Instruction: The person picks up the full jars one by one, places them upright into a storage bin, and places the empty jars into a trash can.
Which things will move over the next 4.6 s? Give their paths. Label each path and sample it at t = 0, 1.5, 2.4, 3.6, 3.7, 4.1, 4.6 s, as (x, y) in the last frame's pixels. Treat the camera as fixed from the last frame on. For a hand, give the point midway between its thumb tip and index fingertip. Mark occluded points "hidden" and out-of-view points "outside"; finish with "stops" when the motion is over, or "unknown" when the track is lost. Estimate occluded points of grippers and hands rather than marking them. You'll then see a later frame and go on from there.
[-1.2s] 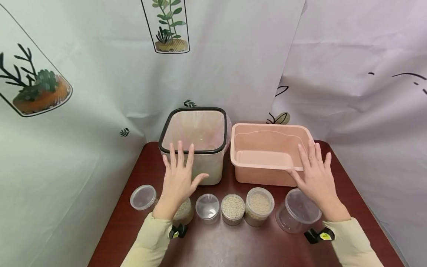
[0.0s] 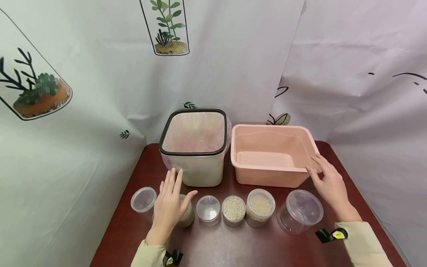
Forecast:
clear jar of pale grains: (185, 213) (181, 210) (181, 209) (182, 201) (183, 200) (189, 193) (209, 182)
left hand: (185, 184) (182, 209) (181, 209) (180, 199) (182, 197) (188, 190) (208, 179)
right hand: (309, 163) (319, 166) stops

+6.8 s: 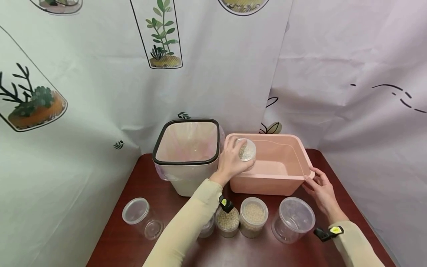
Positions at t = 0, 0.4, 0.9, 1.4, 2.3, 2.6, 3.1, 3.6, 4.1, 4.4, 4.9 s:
clear jar of pale grains: (245, 152) (246, 157) (245, 161) (246, 163) (242, 170) stops
left hand: (248, 151) (249, 157) (248, 160) (248, 163) (246, 159) (248, 158) (246, 164) (242, 178) (237, 189) (234, 201) (231, 218)

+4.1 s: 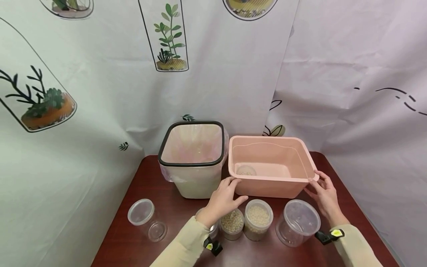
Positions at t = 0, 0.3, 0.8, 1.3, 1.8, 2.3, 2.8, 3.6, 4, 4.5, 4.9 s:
short clear jar of white beans: (232, 224) (232, 224) (232, 224) (233, 223) (234, 223) (233, 220) (234, 215) (233, 199) (240, 193) (247, 180) (254, 177)
left hand: (242, 191) (239, 202) (235, 220) (235, 224) (233, 222) (234, 218) (235, 214) (233, 197) (239, 192) (247, 179) (254, 174)

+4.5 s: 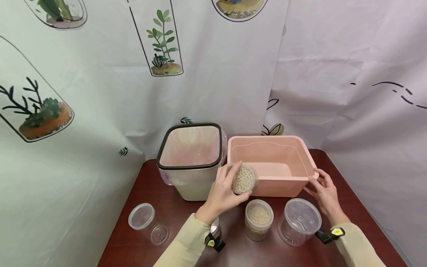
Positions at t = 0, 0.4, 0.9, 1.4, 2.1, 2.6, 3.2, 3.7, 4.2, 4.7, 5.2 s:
short clear jar of white beans: (244, 181) (250, 178) (256, 170) (262, 166) (262, 160) (265, 164) (267, 165) (268, 166) (265, 171) stops
left hand: (244, 179) (251, 175) (258, 168) (264, 164) (264, 157) (266, 162) (269, 163) (270, 164) (268, 167) (267, 160) (265, 160)

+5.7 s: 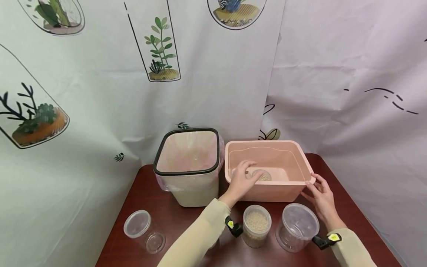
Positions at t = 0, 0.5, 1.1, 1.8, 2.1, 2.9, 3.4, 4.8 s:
large clear jar of beige grains: (256, 225) (256, 225) (256, 225) (256, 225) (256, 225) (256, 225) (257, 223) (271, 200)
left hand: (259, 169) (256, 178) (250, 193) (257, 219) (258, 223) (259, 227) (260, 223) (272, 199)

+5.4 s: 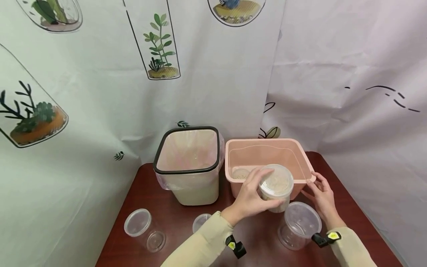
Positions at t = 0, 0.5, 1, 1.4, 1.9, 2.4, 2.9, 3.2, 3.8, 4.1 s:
large clear jar of beige grains: (276, 188) (279, 176) (285, 168) (286, 162) (287, 157) (288, 160) (292, 165) (292, 168) (285, 171) (285, 170)
left hand: (277, 189) (280, 176) (286, 166) (288, 158) (289, 155) (290, 160) (295, 167) (294, 171) stops

